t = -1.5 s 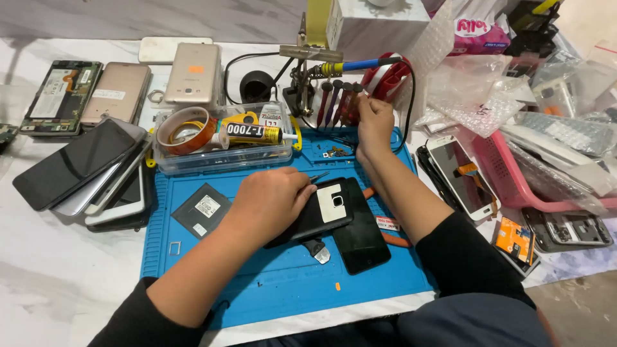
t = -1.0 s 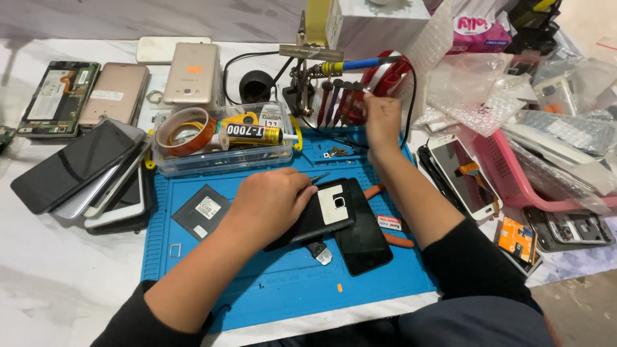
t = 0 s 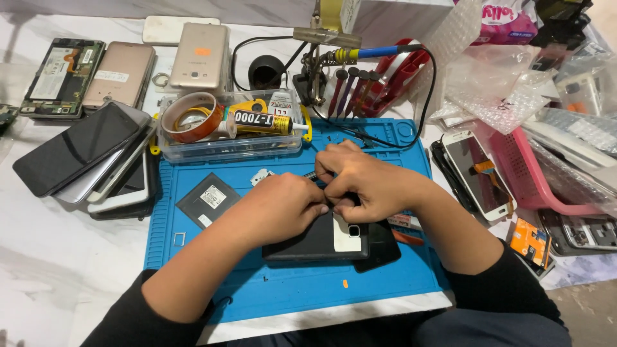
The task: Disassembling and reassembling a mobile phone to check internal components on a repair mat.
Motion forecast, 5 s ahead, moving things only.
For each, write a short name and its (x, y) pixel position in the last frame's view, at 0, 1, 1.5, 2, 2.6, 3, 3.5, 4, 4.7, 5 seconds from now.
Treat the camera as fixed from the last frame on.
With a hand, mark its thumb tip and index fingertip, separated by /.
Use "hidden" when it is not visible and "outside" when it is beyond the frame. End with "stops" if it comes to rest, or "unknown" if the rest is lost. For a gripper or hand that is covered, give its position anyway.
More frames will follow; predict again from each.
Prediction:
black phone back cover with orange sticker: (316, 238) (341, 222) (341, 187) (330, 174) (330, 164) (322, 167) (319, 156) (322, 156) (328, 157) (335, 184)
red tape dispenser: (391, 77) (391, 77) (391, 77) (399, 76) (402, 83) stops
left hand: (318, 207)/(321, 209) (336, 200)/(325, 209) (326, 168)/(331, 158) (314, 155)/(323, 140) (313, 153)/(320, 146) (305, 149)/(311, 139) (302, 149)/(308, 136) (309, 156)/(311, 142) (311, 160)/(322, 145) (324, 166)/(335, 150)
right hand: (335, 210)/(355, 204) (342, 210)/(355, 206) (371, 97)/(378, 93) (395, 77)/(403, 74) (408, 77)/(404, 80) (401, 89)/(396, 101) (386, 108)/(386, 130) (342, 146)/(345, 157) (347, 141)/(357, 148) (353, 142)/(355, 146)

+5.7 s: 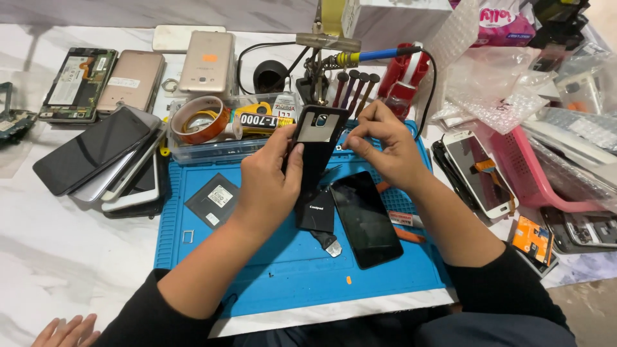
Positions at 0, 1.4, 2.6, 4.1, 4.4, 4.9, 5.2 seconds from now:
black phone back cover with orange sticker: (315, 149) (336, 145) (278, 172) (265, 250) (277, 262) stops
black smartphone: (365, 220) (365, 220) (365, 220) (366, 215) (386, 159) (356, 179) (335, 146)
left hand: (299, 146)/(304, 129) (316, 166)/(329, 145) (300, 145)/(319, 147) (295, 224)/(298, 224) (313, 203)/(315, 207) (336, 183)/(337, 164) (317, 158)/(312, 142)
right hand: (348, 138)/(347, 146) (343, 134)/(352, 141) (360, 136)/(355, 131) (363, 171)/(356, 169) (409, 121)/(408, 119) (366, 137)/(363, 121) (368, 136)/(355, 127)

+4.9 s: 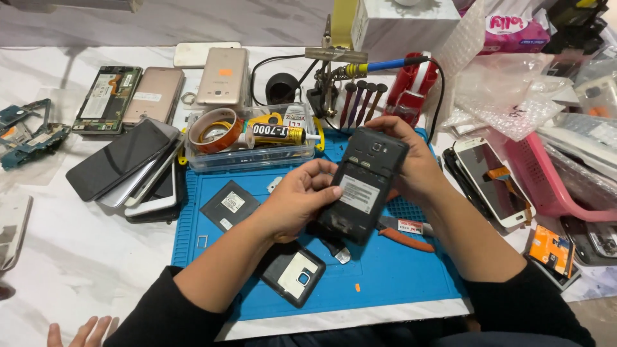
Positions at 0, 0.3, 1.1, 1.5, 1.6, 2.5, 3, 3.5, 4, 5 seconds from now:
black smartphone: (362, 185) (341, 154) (349, 157) (347, 157) (339, 157) (285, 130) (312, 150) (316, 154) (317, 154) (342, 157)
black Coolpad battery: (320, 229) (320, 229) (320, 229) (320, 229) (320, 229) (366, 156) (392, 165) (323, 179) (323, 176) (342, 173)
left hand: (344, 190)/(345, 171) (325, 166)/(321, 150) (327, 164)/(329, 156) (330, 166)/(330, 152) (323, 162)/(324, 147) (273, 143)/(272, 123) (325, 180)/(295, 131) (301, 159)/(304, 142) (298, 162)/(302, 140) (333, 186)/(331, 147)
right hand: (374, 145)/(370, 129) (375, 144)/(363, 135) (371, 149)/(362, 138) (368, 151)/(361, 139) (366, 150)/(355, 144) (399, 152)/(367, 143) (402, 169)/(383, 137) (342, 190)/(324, 187) (324, 205)/(315, 180) (336, 194)/(344, 136)

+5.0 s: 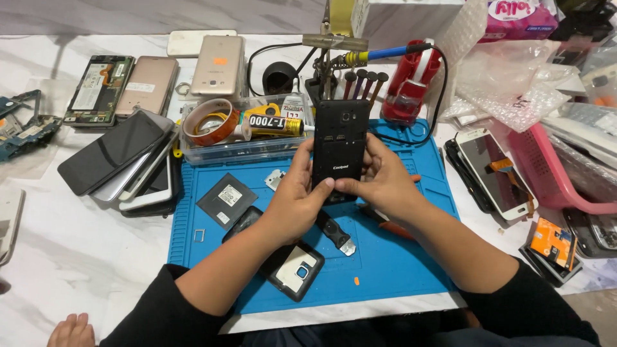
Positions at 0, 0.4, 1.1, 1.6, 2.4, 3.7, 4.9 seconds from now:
black phone back cover with orange sticker: (284, 262) (284, 262) (284, 262) (273, 231) (367, 149) (394, 152) (356, 175)
black smartphone: (339, 149) (351, 151) (262, 118) (231, 109) (244, 110) (305, 147) (351, 181)
black Coolpad battery: (339, 166) hidden hidden hidden (249, 125) (307, 164) hidden
left hand: (331, 179)/(328, 140) (341, 174)/(352, 160) (270, 120)/(265, 114) (211, 103)/(246, 95) (205, 107)/(271, 99) (296, 150)/(321, 140) (357, 203)/(345, 163)
right hand: (334, 188)/(342, 129) (346, 184)/(337, 151) (302, 248)/(304, 202) (308, 249)/(300, 225) (399, 127)/(396, 115) (422, 142)/(452, 93) (359, 170)/(367, 137)

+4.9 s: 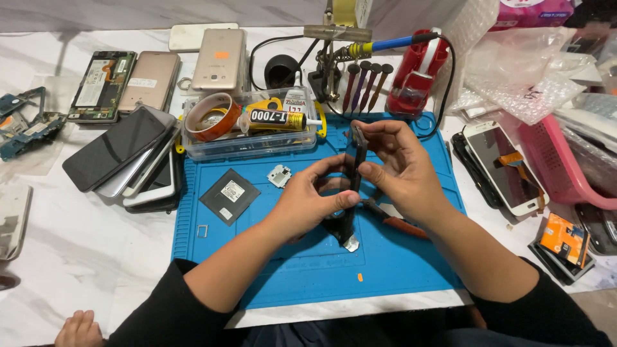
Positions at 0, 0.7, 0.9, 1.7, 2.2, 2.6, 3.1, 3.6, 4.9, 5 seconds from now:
black phone back cover with orange sticker: (358, 169) (344, 190) (346, 196) (368, 134) (361, 108) (345, 110) (341, 132) (343, 166) (346, 224) (333, 201)
black smartphone: (352, 175) (344, 190) (346, 196) (368, 134) (361, 108) (345, 110) (341, 132) (343, 166) (346, 224) (333, 201)
left hand: (359, 197)/(346, 157) (352, 189)/(371, 198) (351, 200)/(369, 208) (317, 155)/(336, 152) (314, 151)/(333, 134) (333, 171)/(339, 153) (327, 169)/(337, 169) (318, 177)/(321, 202) (308, 161)/(343, 188) (302, 158)/(359, 164)
right hand: (360, 164)/(369, 129) (374, 152)/(372, 148) (378, 156)/(367, 153) (436, 109)/(403, 133) (352, 173)/(347, 191) (357, 165)/(362, 190) (361, 190)/(363, 213) (367, 186)/(391, 216) (365, 160)/(357, 198) (376, 153)/(357, 177)

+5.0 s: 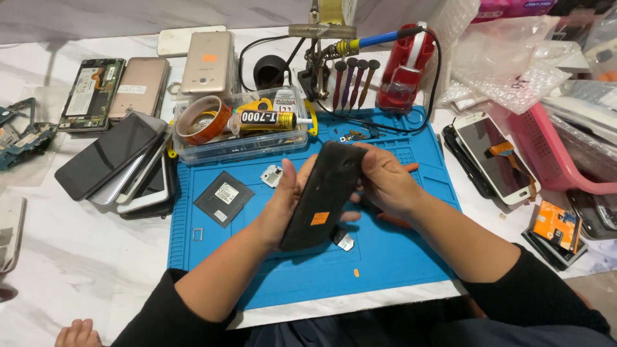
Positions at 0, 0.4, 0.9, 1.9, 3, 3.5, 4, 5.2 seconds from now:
black phone back cover with orange sticker: (323, 198) hidden hidden hidden (132, 66) (171, 70) (166, 79) (206, 66)
black smartphone: (323, 198) (324, 181) (319, 171) (336, 188) (132, 67) (171, 70) (166, 79) (206, 66)
left hand: (290, 157)/(348, 161) (332, 177)/(313, 138) (329, 175)/(301, 126) (333, 227)/(336, 129) (93, 55)/(60, 37) (156, 85)/(153, 80) (155, 88)/(144, 103) (306, 169)/(329, 163)
right hand: (363, 148)/(347, 174) (357, 156)/(349, 183) (334, 182)/(353, 197) (359, 227)/(353, 213) (369, 181)/(378, 192) (361, 183)/(368, 194) (355, 197)/(374, 202) (485, 174)/(508, 117)

